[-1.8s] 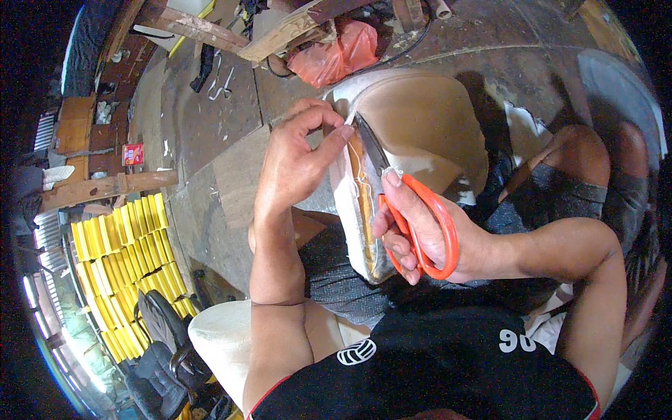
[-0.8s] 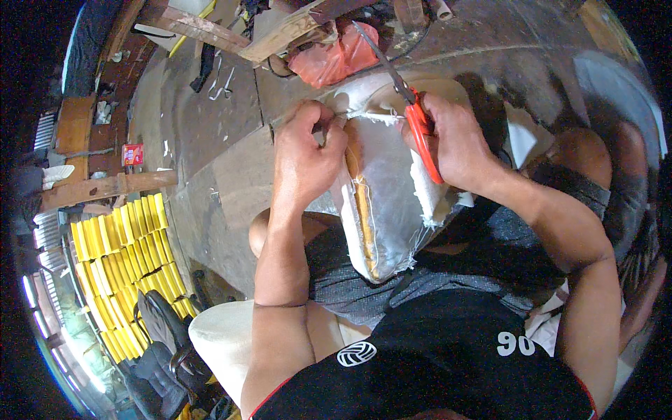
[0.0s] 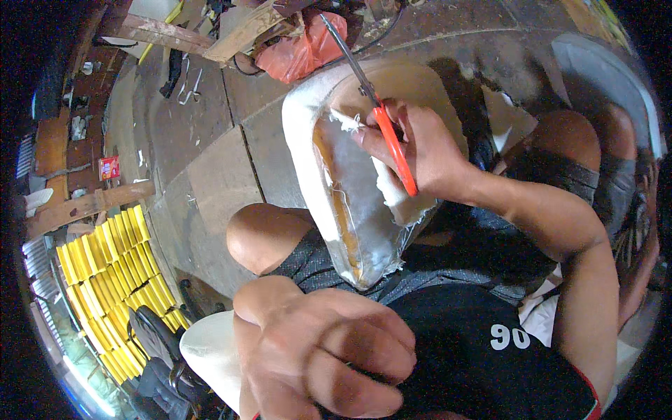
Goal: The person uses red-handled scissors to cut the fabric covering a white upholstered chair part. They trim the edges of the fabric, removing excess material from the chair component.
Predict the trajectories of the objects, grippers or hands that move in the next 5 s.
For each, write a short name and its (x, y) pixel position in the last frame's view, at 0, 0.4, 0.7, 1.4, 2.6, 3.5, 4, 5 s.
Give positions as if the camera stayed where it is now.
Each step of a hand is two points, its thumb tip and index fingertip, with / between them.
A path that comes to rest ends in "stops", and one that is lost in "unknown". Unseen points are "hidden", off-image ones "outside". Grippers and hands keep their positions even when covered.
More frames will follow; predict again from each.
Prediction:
red-handled scissors: (378, 109) (379, 107) (390, 102) (393, 97) (388, 64) (392, 120) (391, 156) (387, 153)
white and beige upholstered chair part: (368, 152) (362, 152) (355, 152) (364, 141) (377, 69) (368, 74) stops
left hand: outside outside outside (322, 101)/(286, 57) (335, 103)/(324, 90) stops
right hand: (359, 138)/(378, 143) (359, 138)/(378, 140) (370, 133)/(388, 141) (371, 133)/(388, 139) (371, 86)/(388, 85) (370, 145)/(384, 150) (378, 158)/(387, 199) (375, 156)/(387, 199)

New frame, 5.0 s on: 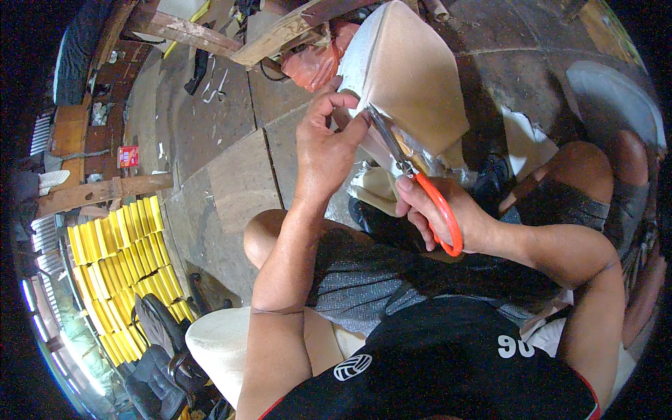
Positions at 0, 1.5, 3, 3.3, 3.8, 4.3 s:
red-handled scissors: (413, 174) (422, 89) (415, 172) (416, 175) (420, 100) (426, 82)
left hand: (366, 117)/(356, 103) (374, 124)/(362, 117) (371, 124)/(360, 118) (374, 126)/(363, 119) (380, 130)/(367, 125) (373, 132)/(357, 122)
right hand: (401, 177)/(408, 218) (419, 109)/(427, 104) (405, 177)/(408, 216) (399, 182)/(410, 213) (411, 129)/(424, 117) (425, 111)/(425, 99)

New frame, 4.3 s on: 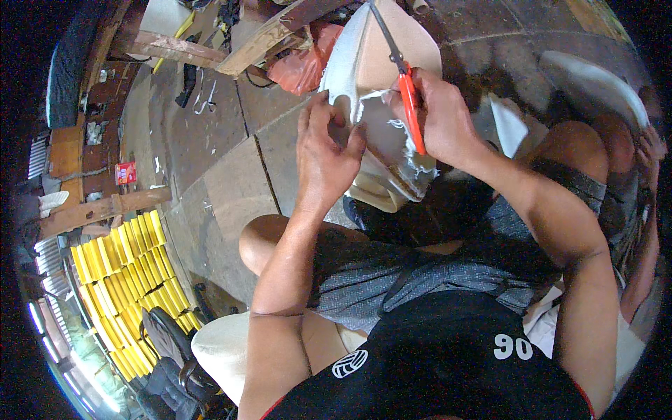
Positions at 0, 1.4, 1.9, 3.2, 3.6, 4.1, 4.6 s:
red-handled scissors: (403, 73) (398, 163) (398, 169) (409, 79) (404, 125) (402, 168) (401, 166)
white and beige upholstered chair part: (382, 89) (392, 95) (394, 93) (390, 92) (395, 94) stops
left hand: (355, 129)/(338, 120) (351, 123)/(346, 116) (355, 127)/(348, 118) (354, 122)/(346, 112) (354, 123)/(352, 120) (360, 129)/(357, 123) (364, 129)/(361, 124)
right hand: (405, 102)/(404, 91) (390, 160)/(393, 211) (381, 179)/(398, 211) (401, 104)/(418, 100) (388, 148)/(404, 155) (394, 167)/(399, 210) (391, 168)/(399, 208)

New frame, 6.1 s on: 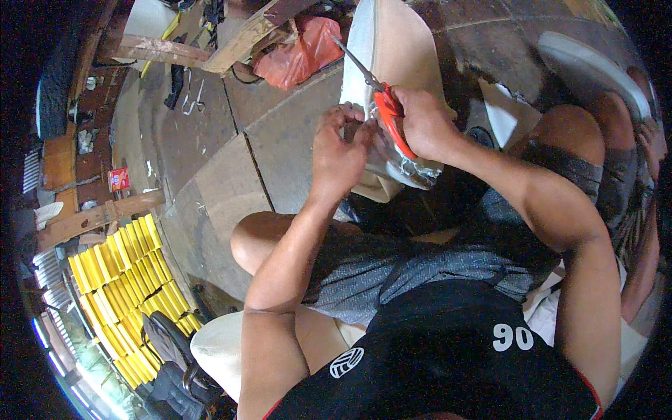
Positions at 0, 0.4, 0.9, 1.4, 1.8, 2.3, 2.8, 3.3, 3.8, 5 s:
red-handled scissors: (380, 91) (393, 75) (393, 102) (409, 114) (407, 156) (406, 157) (407, 157) (408, 157) (396, 101) (402, 145)
left hand: (365, 126)/(359, 121) (349, 120)/(350, 118) (368, 131)/(362, 125) (369, 127)/(371, 122) (373, 127)/(372, 123) (371, 126)/(373, 121) (376, 126)/(376, 121) (369, 126)/(369, 120) (377, 126)/(378, 125) (371, 119)/(373, 119)
right hand: (384, 113)/(388, 108) (399, 95)/(407, 88) (397, 119)/(398, 113) (393, 135)/(409, 144) (400, 154)/(401, 194) (402, 153)/(402, 197) (397, 154)/(404, 196) (392, 163)/(408, 184) (397, 119)/(400, 113) (397, 142)/(402, 181)

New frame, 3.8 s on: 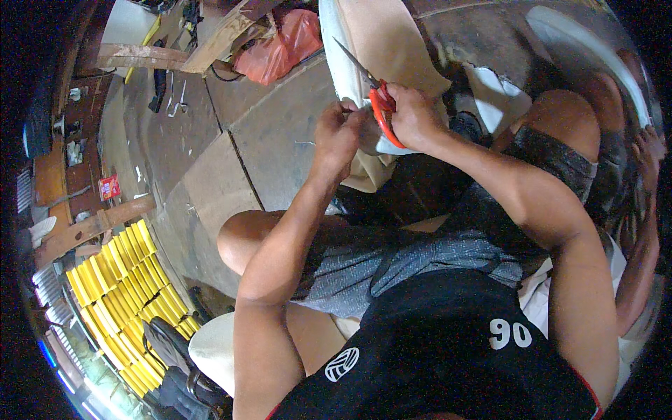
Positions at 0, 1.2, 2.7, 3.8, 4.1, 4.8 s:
red-handled scissors: (376, 88) (384, 132) (381, 78) (382, 112) (381, 126) (380, 125)
left hand: (358, 114)/(359, 113) (352, 108)/(354, 108) (356, 110)/(354, 111) (348, 107)/(347, 102) stops
right hand: (378, 106)/(381, 100) (378, 130)/(387, 170) (375, 99)/(388, 93) (370, 118)/(385, 139) (374, 128)/(383, 158) (374, 127)/(384, 160)

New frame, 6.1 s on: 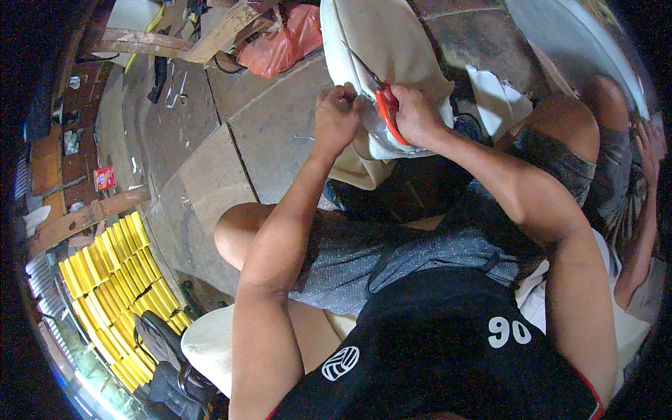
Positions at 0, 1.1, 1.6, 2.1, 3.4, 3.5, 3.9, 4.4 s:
red-handled scissors: (380, 88) (383, 121) (386, 117) (386, 112) (383, 98) (382, 102) (376, 125) (376, 123)
right hand: (382, 101)/(385, 99) (378, 121)/(385, 157) (379, 117)/(384, 153) (375, 112)/(385, 144) (374, 112)/(388, 117) (367, 118)/(383, 130) (371, 125)/(379, 159) (370, 122)/(376, 158)

